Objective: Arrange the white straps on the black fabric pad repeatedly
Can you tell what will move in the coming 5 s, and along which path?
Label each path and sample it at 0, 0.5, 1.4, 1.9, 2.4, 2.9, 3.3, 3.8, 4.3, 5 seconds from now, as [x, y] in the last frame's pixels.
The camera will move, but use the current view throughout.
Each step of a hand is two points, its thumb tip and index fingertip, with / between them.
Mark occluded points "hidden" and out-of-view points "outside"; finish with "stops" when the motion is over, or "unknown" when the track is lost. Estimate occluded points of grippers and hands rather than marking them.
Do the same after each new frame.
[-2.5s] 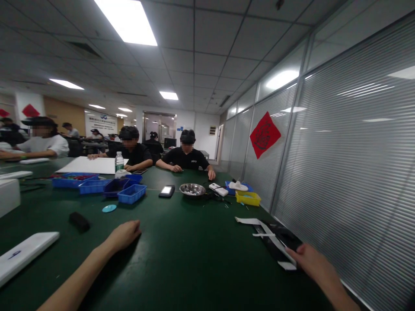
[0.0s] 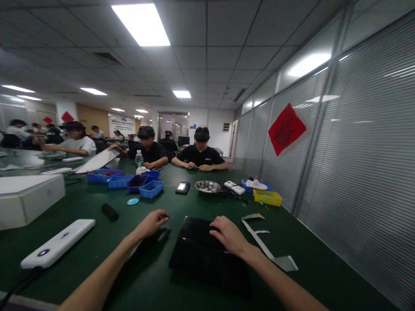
black rectangular pad: [209, 254] [198, 258] stops
white branched strap: [257, 238] [257, 238] [257, 239] [264, 230] [216, 230] [197, 254] [196, 255] stops
left hand: [168, 218]/[169, 219] [178, 242]/[181, 224] [178, 250]/[182, 227] [179, 248]/[183, 225] [177, 210]/[182, 218] [181, 251]/[175, 251] [183, 252]/[175, 251] [182, 254]/[173, 254] [181, 256]/[187, 255] [181, 257]/[194, 260]
right hand: [210, 231]/[209, 230] [198, 236]/[198, 235] [271, 261]/[272, 252] [282, 246]/[277, 244] [251, 243]/[249, 246] [230, 256]/[229, 259] [230, 260]/[227, 258] [228, 259]/[227, 259] [228, 262]/[227, 258] [199, 260]/[196, 267]

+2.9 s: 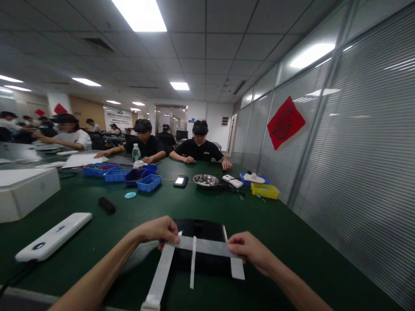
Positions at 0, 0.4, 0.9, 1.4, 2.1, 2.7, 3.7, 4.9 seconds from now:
left hand: [179, 243]/[173, 243] [181, 244]/[173, 243] [180, 246]/[172, 245] [179, 247]/[185, 246] [179, 249]/[192, 251] [181, 249]/[192, 251] [179, 250]/[188, 252] [175, 228]/[173, 232]
right hand: [227, 247]/[226, 250] [227, 250]/[224, 249] [225, 250]/[224, 249] [226, 253]/[224, 249] [197, 251]/[194, 258] [198, 279]/[190, 270] [217, 252]/[214, 261] [216, 239]/[211, 235]

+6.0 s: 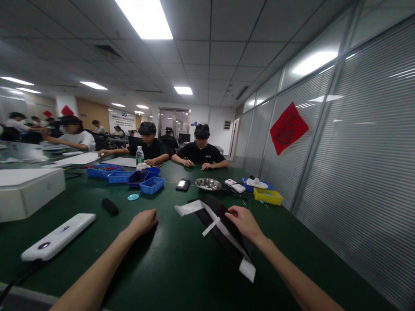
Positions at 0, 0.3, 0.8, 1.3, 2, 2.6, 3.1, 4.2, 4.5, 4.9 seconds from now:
black rectangular pad: [224, 228] [277, 231] [311, 252] [312, 255] [321, 256] [321, 256] [321, 256] [321, 256] [321, 256] [310, 254]
white branched strap: [217, 221] [267, 221] [290, 236] [296, 243] [297, 244] [297, 243] [296, 243] [259, 227] [252, 231] [251, 230]
right hand: [226, 212]/[226, 214] [279, 218]/[281, 221] [310, 236]/[313, 243] [315, 242]/[318, 247] [323, 251]/[333, 270] [317, 266]/[329, 287] [313, 265]/[326, 286] [270, 235]/[268, 236] [274, 234]/[274, 238] [314, 241]/[318, 246]

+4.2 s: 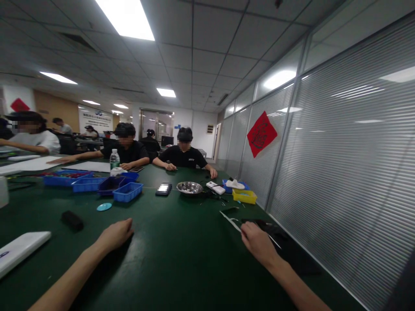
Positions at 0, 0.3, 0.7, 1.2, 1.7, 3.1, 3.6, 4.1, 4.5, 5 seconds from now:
black rectangular pad: [283, 248] [283, 248] [275, 245] [269, 225] [193, 250] [175, 254] stops
white branched strap: [235, 225] [229, 229] [228, 229] [228, 229] [228, 229] [227, 225] [228, 225] [211, 201] [180, 236] [174, 254]
left hand: [131, 230]/[129, 231] [132, 230]/[128, 231] [131, 230]/[129, 231] [132, 229]/[129, 230] [143, 225]/[145, 223] [158, 249]/[163, 227] [159, 247]/[162, 226] [156, 225]/[159, 214] [156, 227]/[158, 237] [156, 251]/[150, 253]
right hand: [243, 231]/[241, 233] [246, 230]/[246, 234] [279, 232]/[282, 237] [276, 218]/[278, 220] [196, 227]/[194, 225] [231, 236]/[234, 232] [236, 237]/[236, 238] [234, 221]/[233, 220] [209, 244]/[209, 245] [206, 255]/[204, 256]

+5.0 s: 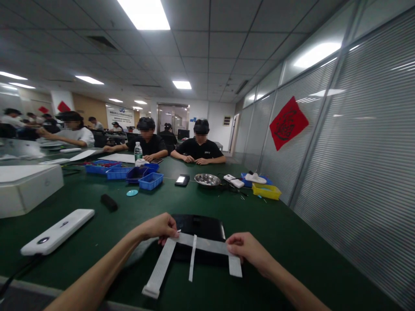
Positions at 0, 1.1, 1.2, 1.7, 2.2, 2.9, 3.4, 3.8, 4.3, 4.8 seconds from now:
left hand: [179, 236]/[174, 238] [176, 240]/[184, 237] [177, 242]/[191, 243] [182, 244]/[193, 246] [182, 243]/[193, 245] [180, 243]/[192, 245] [177, 243]/[183, 243] [174, 243]/[179, 242] [174, 242]/[178, 242] [169, 245]/[176, 244]
right hand: [228, 247]/[225, 247] [223, 247]/[222, 245] [224, 247]/[222, 245] [201, 249]/[188, 248] [204, 269]/[188, 256] [195, 261]/[189, 254] [198, 250]/[200, 256] [222, 244]/[223, 256] [227, 250]/[222, 255] [228, 246]/[222, 248]

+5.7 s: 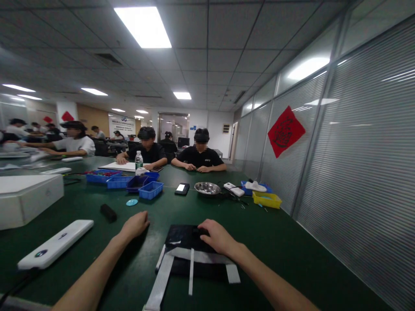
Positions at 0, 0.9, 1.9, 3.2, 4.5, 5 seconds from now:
black rectangular pad: [195, 252] [196, 251] [289, 234] [303, 249] [299, 249] [306, 238]
white branched strap: [193, 255] [192, 256] [280, 227] [289, 239] [252, 235] [252, 235]
left hand: [148, 221]/[147, 222] [162, 218]/[160, 221] [152, 218]/[150, 221] unknown
right hand: [202, 237]/[197, 230] [198, 234]/[194, 230] [301, 228]/[301, 230] [312, 255]/[316, 250] [307, 239]/[308, 240] [319, 232]/[323, 236]

